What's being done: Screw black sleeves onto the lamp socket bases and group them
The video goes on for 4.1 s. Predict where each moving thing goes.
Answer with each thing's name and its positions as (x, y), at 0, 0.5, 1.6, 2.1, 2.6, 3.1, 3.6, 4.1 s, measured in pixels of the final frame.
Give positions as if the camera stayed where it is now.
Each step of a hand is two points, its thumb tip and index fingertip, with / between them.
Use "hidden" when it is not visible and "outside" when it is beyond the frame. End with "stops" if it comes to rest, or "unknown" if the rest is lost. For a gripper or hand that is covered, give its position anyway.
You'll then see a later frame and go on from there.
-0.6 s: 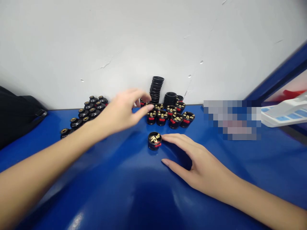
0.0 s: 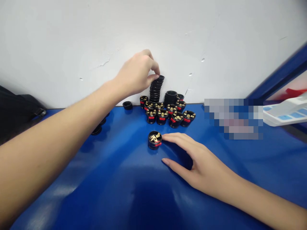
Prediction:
black lamp socket base with red switch: (154, 141) (154, 141) (154, 141) (154, 141) (154, 141) (154, 139) (158, 146) (157, 147)
black domed socket cap: (159, 79) (156, 67) (130, 125) stops
black threaded ring: (127, 103) (127, 103) (129, 104) (153, 123) (167, 141) (168, 140) (169, 146) (167, 146)
left hand: (154, 77)/(159, 79) (150, 68)/(153, 70) (130, 103)/(127, 109) (143, 125)/(148, 130) (154, 147)/(160, 127) (154, 144)/(154, 131) (160, 138)/(157, 145) (150, 150)/(159, 143)
right hand: (166, 154)/(159, 138) (166, 155)/(159, 139) (166, 156)/(160, 139) (167, 151)/(165, 129) (169, 152)/(167, 148) (166, 150)/(166, 134) (170, 154)/(166, 144) (165, 156)/(163, 139)

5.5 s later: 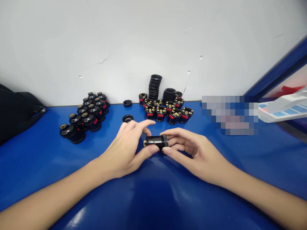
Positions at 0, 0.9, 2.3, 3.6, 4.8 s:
left hand: (156, 146)/(157, 125) (156, 150)/(155, 124) (151, 147)/(157, 127) (154, 149)/(161, 131) (153, 147)/(158, 129)

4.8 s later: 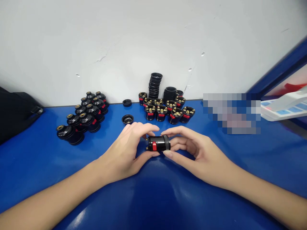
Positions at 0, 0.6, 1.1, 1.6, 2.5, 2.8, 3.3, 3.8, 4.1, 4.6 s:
black lamp socket base with red switch: (158, 143) (158, 144) (157, 144) (159, 145) (160, 144) (161, 141) (162, 138) (163, 138) (163, 139) (162, 145)
black domed socket cap: (128, 119) (128, 119) (128, 119) (128, 119) (128, 125) (128, 126) (145, 142) (145, 138) (146, 138) (149, 142)
black threaded ring: (166, 142) (166, 143) (166, 144) (168, 146) (169, 143) (171, 141) (171, 138) (172, 138) (171, 140) (170, 146)
left hand: (154, 149)/(159, 130) (155, 150)/(158, 132) (154, 147)/(155, 126) (156, 153)/(156, 125) (145, 134)/(143, 114) (138, 128)/(134, 114) (156, 155)/(150, 125) (154, 148)/(152, 132) (152, 147)/(156, 127) (154, 141)/(157, 139)
right hand: (163, 151)/(162, 137) (163, 151)/(162, 138) (163, 154)/(163, 138) (164, 155)/(165, 139) (164, 152)/(164, 138) (164, 149)/(166, 136) (165, 148)/(168, 134) (166, 146)/(170, 133) (166, 147)/(169, 134) (166, 152)/(167, 142)

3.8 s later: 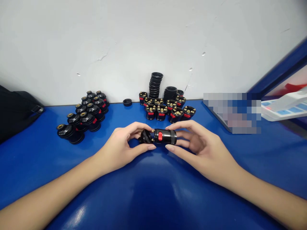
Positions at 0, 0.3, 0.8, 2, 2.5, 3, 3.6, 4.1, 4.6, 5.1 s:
black lamp socket base with red switch: (164, 137) (163, 138) (162, 144) (162, 140) (163, 140) (163, 141) (166, 140) (162, 141) (137, 124) (126, 108)
black domed socket cap: (145, 137) (147, 137) (149, 141) (148, 139) (149, 140) (149, 142) (152, 143) (155, 139) (135, 116) (124, 103)
black threaded ring: (173, 137) (172, 139) (170, 145) (170, 140) (171, 140) (172, 141) (173, 140) (167, 144) (139, 128) hidden
left hand: (155, 147)/(152, 131) (153, 147)/(157, 126) (155, 140)/(158, 138) (156, 147)/(156, 129) (156, 150)/(157, 133) (157, 149)/(156, 135) (156, 145)/(159, 137) (152, 147)/(163, 131) (136, 128)/(144, 116) (141, 134)/(140, 121)
right hand: (167, 145)/(171, 132) (167, 146)/(170, 133) (167, 151)/(168, 141) (165, 149)/(167, 134) (166, 151)/(168, 136) (166, 153)/(168, 137) (166, 151)/(168, 136) (163, 153)/(160, 139) (162, 154)/(157, 138) (162, 154)/(156, 139)

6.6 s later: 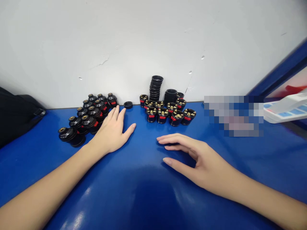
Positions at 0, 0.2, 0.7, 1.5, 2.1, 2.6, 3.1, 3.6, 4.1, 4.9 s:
black lamp socket base with red switch: (152, 114) (152, 114) (151, 114) (148, 141) (148, 141) (148, 141) (148, 141) (151, 141) (153, 139) (159, 146)
black threaded ring: (128, 103) (128, 103) (128, 103) (128, 103) (129, 104) (128, 105) (142, 120) (160, 136) (166, 141) (168, 146)
left hand: (134, 124)/(125, 109) (135, 126)/(131, 108) (141, 131)/(156, 118) (134, 123)/(139, 113) (132, 121)/(129, 110) (132, 121)/(131, 112) (137, 128)/(143, 125) (148, 150)/(156, 131) (154, 146)/(154, 135) (162, 139)/(157, 144)
right hand: (163, 157)/(157, 144) (164, 158)/(158, 146) (163, 157)/(157, 146) (163, 157)/(158, 144) (163, 158)/(157, 145) (163, 158)/(157, 146) (164, 156)/(159, 143) (170, 150)/(162, 143) (169, 146)/(169, 134) (169, 156)/(168, 143)

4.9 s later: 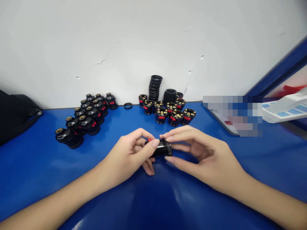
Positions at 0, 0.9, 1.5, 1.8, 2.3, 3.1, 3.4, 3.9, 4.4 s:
left hand: (162, 140)/(156, 145) (156, 154)/(161, 141) (155, 153)/(162, 138) (154, 146)/(156, 131) (154, 145)/(156, 132) (160, 156)/(157, 130) (158, 153)/(156, 130) (156, 149)/(158, 135) (157, 154)/(156, 132)
right hand: (169, 157)/(168, 144) (166, 148)/(165, 141) (165, 148)/(165, 142) (166, 150)/(166, 140) (167, 151)/(168, 139) (167, 154)/(168, 141) stops

